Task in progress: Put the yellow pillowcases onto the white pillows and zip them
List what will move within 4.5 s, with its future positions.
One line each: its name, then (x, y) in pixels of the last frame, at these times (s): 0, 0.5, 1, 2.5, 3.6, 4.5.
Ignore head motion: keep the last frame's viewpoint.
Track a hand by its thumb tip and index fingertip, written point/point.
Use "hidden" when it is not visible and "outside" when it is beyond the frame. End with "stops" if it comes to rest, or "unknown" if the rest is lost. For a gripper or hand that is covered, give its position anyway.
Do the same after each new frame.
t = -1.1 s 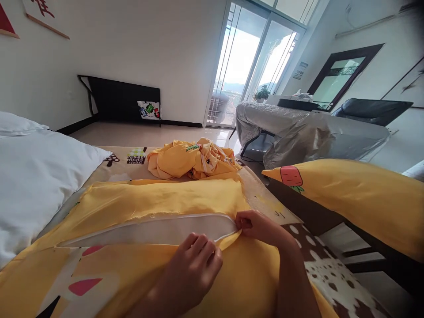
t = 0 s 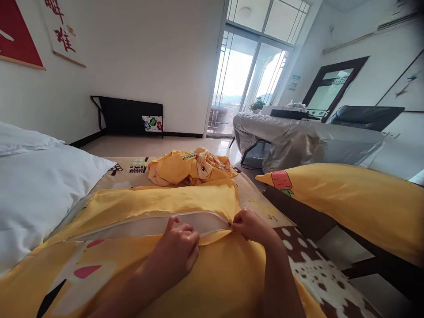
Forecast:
pillow in yellow rabbit-print pillowcase: (166, 256) (169, 249) (168, 252) (167, 241) (170, 248) (171, 246)
left hand: (198, 240)/(196, 251) (229, 221)/(227, 222) (230, 226)/(228, 226) unknown
right hand: (235, 227)/(238, 233) (233, 226)/(238, 231) (235, 227)/(236, 234) (238, 224)/(238, 226) (239, 224)/(237, 223) (215, 221)/(214, 224)

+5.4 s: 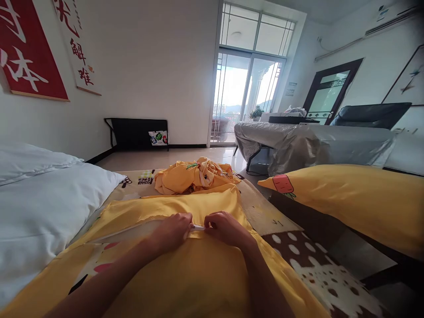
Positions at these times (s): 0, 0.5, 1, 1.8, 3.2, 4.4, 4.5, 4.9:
pillow in yellow rabbit-print pillowcase: (178, 256) (179, 257) (175, 256) (155, 257) (155, 261) (149, 258) stops
left hand: (192, 224)/(189, 231) (176, 230)/(180, 229) (156, 227)/(159, 233) (155, 237)/(156, 243) (159, 239)/(161, 242) (123, 238)/(118, 246) (121, 237)/(114, 246) (107, 237)/(100, 246)
right hand: (210, 229)/(207, 232) (191, 230)/(192, 232) (193, 230)/(193, 233) (168, 233)/(164, 233) (170, 235)/(166, 238) stops

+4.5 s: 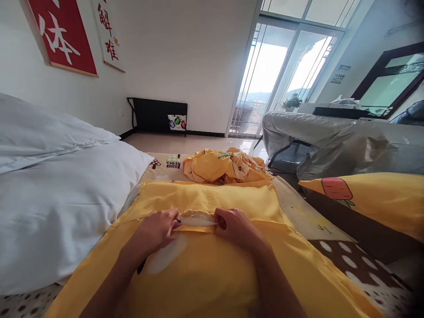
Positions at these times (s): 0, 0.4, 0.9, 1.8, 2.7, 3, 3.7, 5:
left hand: (176, 221)/(171, 228) (163, 218)/(158, 225) (150, 220)/(144, 227) (146, 219)/(140, 222) (141, 222)/(140, 224) (140, 225)/(139, 224) (135, 221)/(132, 223) (144, 226)/(142, 228)
right hand: (223, 228)/(221, 227) (223, 229)/(221, 228) (224, 228)/(222, 228) (224, 228)/(222, 228) (223, 228)/(222, 228) (223, 229)/(221, 229) (224, 227)/(218, 229) (287, 224)/(286, 227)

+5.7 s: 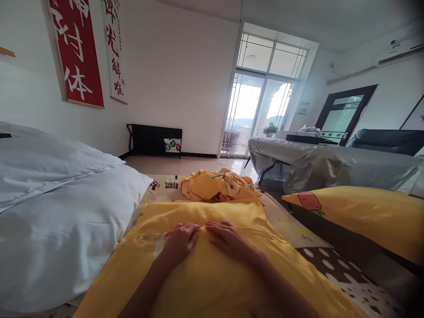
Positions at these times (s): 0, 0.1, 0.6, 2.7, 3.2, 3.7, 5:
pillow in yellow rabbit-print pillowcase: (202, 256) (203, 257) (203, 256) (212, 260) (213, 271) (213, 290) (210, 284)
left hand: (198, 233)/(202, 229) (197, 231)/(200, 231) (190, 229)/(186, 213) unknown
right hand: (212, 237)/(205, 227) (214, 230)/(209, 228) (226, 230)/(222, 214) (331, 302)/(339, 311) unknown

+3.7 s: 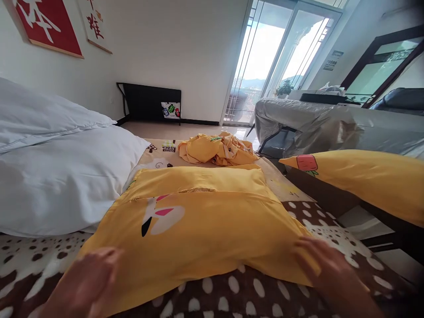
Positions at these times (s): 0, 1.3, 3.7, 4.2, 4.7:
pillow in yellow rabbit-print pillowcase: (200, 225) (198, 221) (217, 97) (202, 212) (203, 223)
left hand: (107, 273)/(123, 255) (186, 161)/(187, 161) unknown
right hand: (297, 254)/(293, 246) (198, 163)/(197, 159) outside (338, 216)/(338, 217) (274, 191)/(270, 184)

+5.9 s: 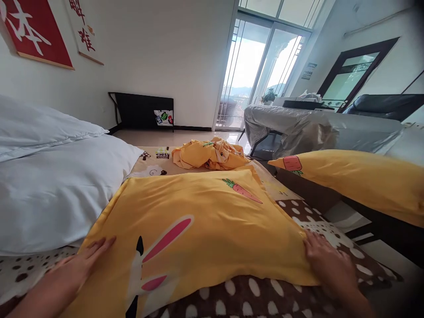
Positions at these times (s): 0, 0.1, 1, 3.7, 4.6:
pillow in yellow rabbit-print pillowcase: (197, 228) (197, 228) (190, 214) (194, 219) (190, 219)

